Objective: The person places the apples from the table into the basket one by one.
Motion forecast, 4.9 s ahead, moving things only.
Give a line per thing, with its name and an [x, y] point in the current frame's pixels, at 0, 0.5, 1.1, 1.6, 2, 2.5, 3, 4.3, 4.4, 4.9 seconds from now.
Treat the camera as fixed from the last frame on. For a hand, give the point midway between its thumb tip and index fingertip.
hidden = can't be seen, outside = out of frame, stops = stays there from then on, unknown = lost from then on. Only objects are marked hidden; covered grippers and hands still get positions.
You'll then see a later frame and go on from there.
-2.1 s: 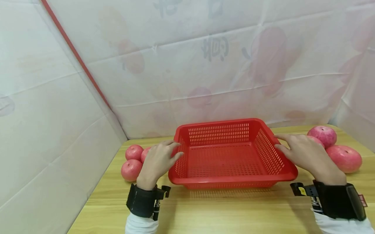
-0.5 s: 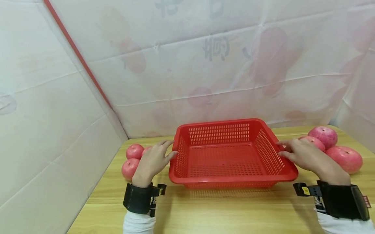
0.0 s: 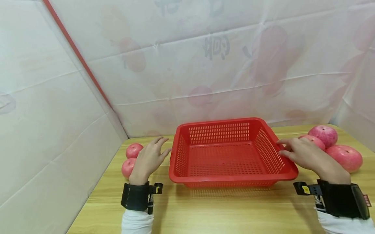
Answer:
small pinkish-red apple: [151, 154] [151, 154] [151, 154] [151, 154] [151, 154] [151, 154] [152, 154] [156, 156] stops
left hand: [171, 146] [169, 145] [166, 145] [165, 147] [164, 149] [161, 152] [159, 153] [163, 157] stops

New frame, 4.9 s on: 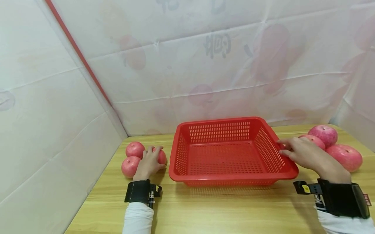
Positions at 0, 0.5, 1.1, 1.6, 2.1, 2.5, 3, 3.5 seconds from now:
small pinkish-red apple: [158, 157] [158, 152] [159, 152] [162, 146] [164, 140] [168, 135] [175, 130] [182, 129]
left hand: [166, 158] [166, 153] [166, 151] [169, 146] [171, 141] [175, 135] [181, 130] [189, 128]

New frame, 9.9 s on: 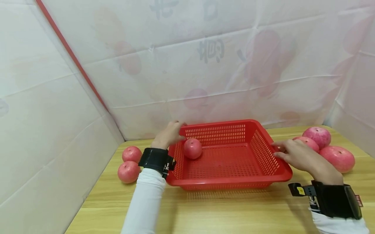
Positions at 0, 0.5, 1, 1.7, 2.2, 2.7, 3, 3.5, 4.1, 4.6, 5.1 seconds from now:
left hand: [188, 133] [180, 133] [172, 137] [163, 140] [159, 143] [151, 146] [147, 148] [146, 155] [145, 158] [142, 158] [138, 159]

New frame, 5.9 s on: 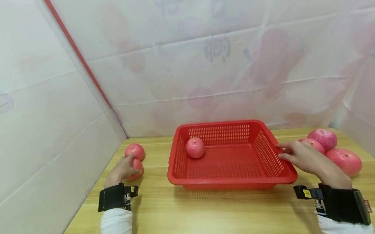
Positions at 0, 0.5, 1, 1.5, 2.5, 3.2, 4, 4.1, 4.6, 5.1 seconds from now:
small pinkish-red apple: [133, 169] [133, 169] [133, 169] [134, 168] [135, 165] [143, 159] [150, 146] [151, 144] [163, 135] [172, 127]
left hand: [140, 166] [139, 168] [141, 168] [141, 168] [141, 164] [149, 158] [155, 146] [156, 144] [168, 135] [178, 127]

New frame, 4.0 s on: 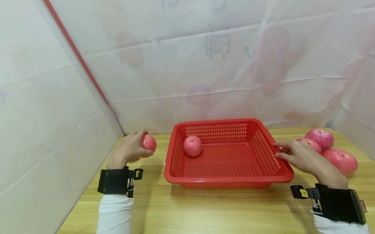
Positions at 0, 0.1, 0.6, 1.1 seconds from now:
small pinkish-red apple: [146, 144] [148, 142] [160, 133] [169, 125]
left hand: [152, 144] [153, 142] [165, 133] [175, 125]

